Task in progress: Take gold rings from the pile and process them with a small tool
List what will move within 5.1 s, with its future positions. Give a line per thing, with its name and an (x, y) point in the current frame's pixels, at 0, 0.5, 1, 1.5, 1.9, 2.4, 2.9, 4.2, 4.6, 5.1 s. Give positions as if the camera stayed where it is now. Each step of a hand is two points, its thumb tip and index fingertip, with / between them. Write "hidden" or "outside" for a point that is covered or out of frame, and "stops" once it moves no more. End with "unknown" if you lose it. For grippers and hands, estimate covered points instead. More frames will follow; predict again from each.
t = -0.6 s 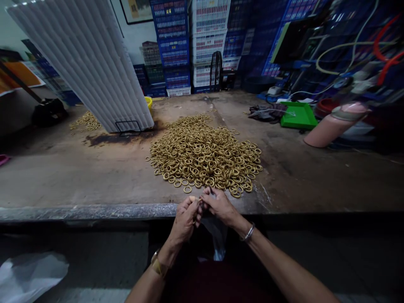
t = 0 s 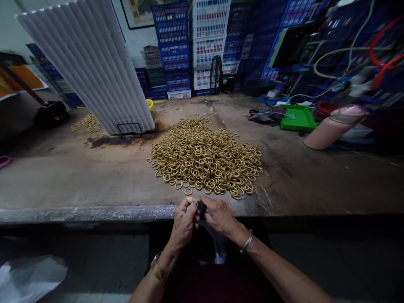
small dark hand tool: (201, 206) (202, 208) (190, 194) (194, 191) (208, 194) (209, 194) (212, 193) (209, 189) (213, 186) (219, 187)
handful of gold rings: (194, 212) (195, 213) (180, 220) (177, 214) (193, 211) (193, 211) (197, 211) hidden hidden hidden
left hand: (196, 201)/(197, 207) (197, 203)/(197, 211) (180, 202)/(184, 208) (180, 199)/(181, 199) (196, 201)/(198, 202) (198, 201)/(199, 206) (197, 203)/(199, 210) (205, 244)/(204, 241) (217, 232)/(221, 232) (206, 183)/(205, 179)
right hand: (208, 211)/(201, 208) (206, 210)/(201, 210) (192, 199)/(190, 194) (194, 196)/(193, 195) (198, 201)/(203, 204) (200, 197)/(202, 202) (201, 196)/(202, 201) (213, 192)/(212, 188) (216, 190)/(214, 186) (210, 186)/(210, 189)

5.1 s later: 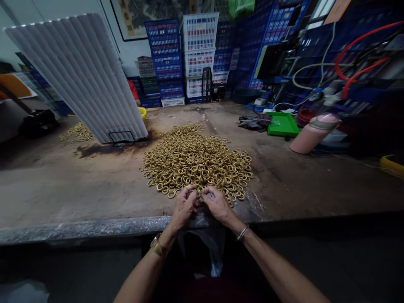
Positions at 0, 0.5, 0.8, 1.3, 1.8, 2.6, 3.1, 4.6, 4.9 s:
small dark hand tool: (211, 194) (206, 198) (208, 196) (208, 199) (208, 196) (205, 197) (198, 202) (202, 205) (202, 201)
handful of gold rings: (198, 194) (195, 198) (196, 199) (196, 200) (196, 204) (193, 201) (191, 205) (189, 212) (190, 214)
left hand: (198, 191)/(197, 187) (196, 192)/(196, 191) (193, 195)/(194, 192) (194, 195)/(196, 196) (195, 203)/(196, 202) (191, 202)/(190, 204) (193, 205)/(191, 209) (190, 209)/(189, 212) (190, 213)/(191, 212)
right hand: (202, 194)/(202, 197) (196, 195)/(196, 201) (199, 194)/(199, 198) (199, 196)/(199, 201) (198, 197)/(200, 202) (198, 197)/(195, 200) (200, 207)/(195, 208) (191, 206)/(188, 204) (192, 203)/(189, 208)

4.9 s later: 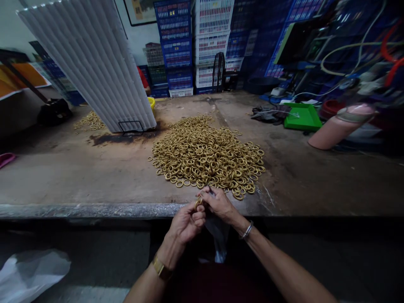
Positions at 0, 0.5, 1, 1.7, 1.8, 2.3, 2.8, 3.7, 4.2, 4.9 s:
small dark hand tool: (211, 192) (211, 191) (216, 189) (213, 186) (217, 190) (216, 188) (213, 189) (203, 204) (204, 201) (210, 184)
handful of gold rings: (199, 203) (201, 207) (201, 218) (198, 211) (198, 206) (202, 201) (201, 203) (199, 202) (198, 203) (189, 213)
left hand: (199, 202)/(200, 201) (202, 208)/(201, 210) (202, 217)/(204, 215) (200, 202)/(199, 210) (200, 200)/(201, 198) (205, 198)/(206, 203) (202, 198)/(204, 206) (199, 198)/(200, 206) (197, 199)/(198, 206) (193, 202)/(195, 201)
right hand: (201, 193)/(198, 197) (201, 194)/(203, 200) (213, 190)/(210, 189) (211, 190)/(211, 190) (210, 192)/(211, 194) (205, 192)/(208, 196) (203, 192)/(207, 199) (207, 207)/(203, 207) (205, 204)/(202, 206) (210, 187)/(212, 185)

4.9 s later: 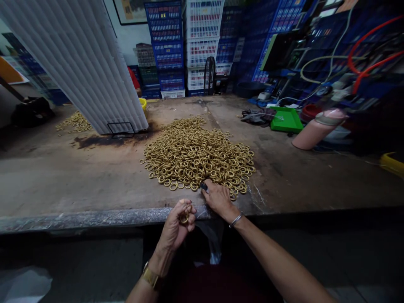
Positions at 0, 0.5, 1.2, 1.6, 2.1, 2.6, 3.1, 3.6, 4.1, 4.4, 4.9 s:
small dark hand tool: (204, 186) (208, 187) (208, 191) (206, 198) (207, 191) (198, 207) (194, 190) (197, 188) (212, 186) (211, 191) (208, 190)
handful of gold rings: (184, 217) (187, 214) (192, 205) (194, 207) (194, 207) (193, 206) (186, 223) (183, 216) (193, 201) stops
left hand: (187, 205)/(189, 204) (190, 200)/(190, 204) (195, 202)/(198, 200) (197, 202)/(198, 208) (195, 203)/(196, 210) (193, 202)/(194, 208) (187, 206)/(190, 215) (185, 202)/(188, 204) (195, 189)/(195, 188) (196, 188)/(196, 191) (200, 194)/(201, 192)
right hand: (204, 189)/(206, 187) (205, 190)/(206, 191) (198, 198)/(200, 201) (196, 198)/(200, 202) (198, 196)/(199, 201) (201, 210)/(196, 210) (194, 192)/(193, 187) (197, 191)/(197, 189) (203, 188)/(202, 191) (202, 189)/(200, 193) (198, 188)/(200, 197)

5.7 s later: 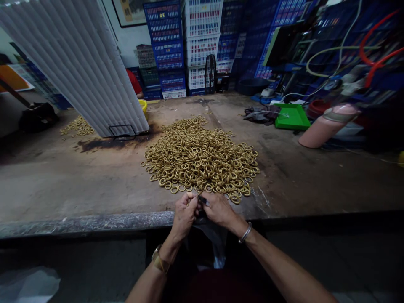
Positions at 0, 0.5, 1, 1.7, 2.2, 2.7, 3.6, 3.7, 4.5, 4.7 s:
small dark hand tool: (202, 200) (209, 191) (207, 191) (208, 195) (209, 191) (207, 202) (208, 200) (210, 193) (207, 188) (209, 189)
handful of gold rings: (196, 205) (191, 210) (191, 211) (189, 207) (198, 209) (200, 211) (205, 235) (197, 236) (189, 232) (189, 221)
left hand: (200, 196)/(198, 200) (193, 198)/(194, 200) (192, 198)/(191, 204) (196, 200)/(196, 202) (199, 202)/(200, 206) (202, 204)/(200, 210) (206, 227)/(207, 231) (200, 223)/(201, 230) (196, 218)/(196, 218) (194, 205)/(192, 209)
right hand: (205, 203)/(202, 204) (203, 192)/(202, 197) (198, 196)/(200, 200) (198, 194)/(199, 199) (199, 195)/(203, 200) (205, 204)/(203, 208) (211, 204)/(205, 201) (212, 198)/(208, 193) (210, 191)/(208, 190) (204, 189)/(202, 192)

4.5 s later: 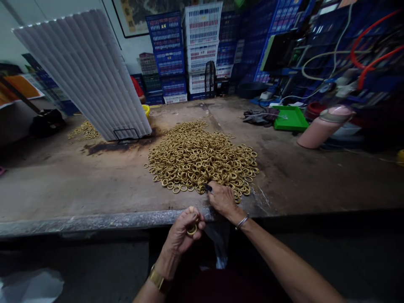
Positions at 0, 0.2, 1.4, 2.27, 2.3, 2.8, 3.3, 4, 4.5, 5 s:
small dark hand tool: (208, 188) (210, 188) (210, 192) (201, 202) (201, 202) (203, 197) (206, 191) (206, 192) (206, 194) (207, 190)
handful of gold rings: (191, 228) (190, 217) (196, 204) (193, 206) (193, 206) (192, 205) (191, 208) (191, 207) (192, 206) (194, 205)
left hand: (197, 214)/(197, 215) (196, 202)/(193, 207) (202, 196)/(201, 205) (198, 195)/(196, 203) (198, 195)/(196, 203) (198, 199)/(198, 207) (193, 198)/(195, 203) (191, 195)/(191, 202) (193, 197)/(193, 198) (196, 199)/(198, 201)
right hand: (211, 190)/(209, 190) (205, 188)/(204, 191) (202, 191)/(203, 196) (207, 205)/(200, 203) (207, 205)/(200, 203) (207, 202)/(201, 201) (197, 194)/(196, 203) (197, 196)/(199, 198) (195, 194)/(198, 197) (198, 192)/(200, 198)

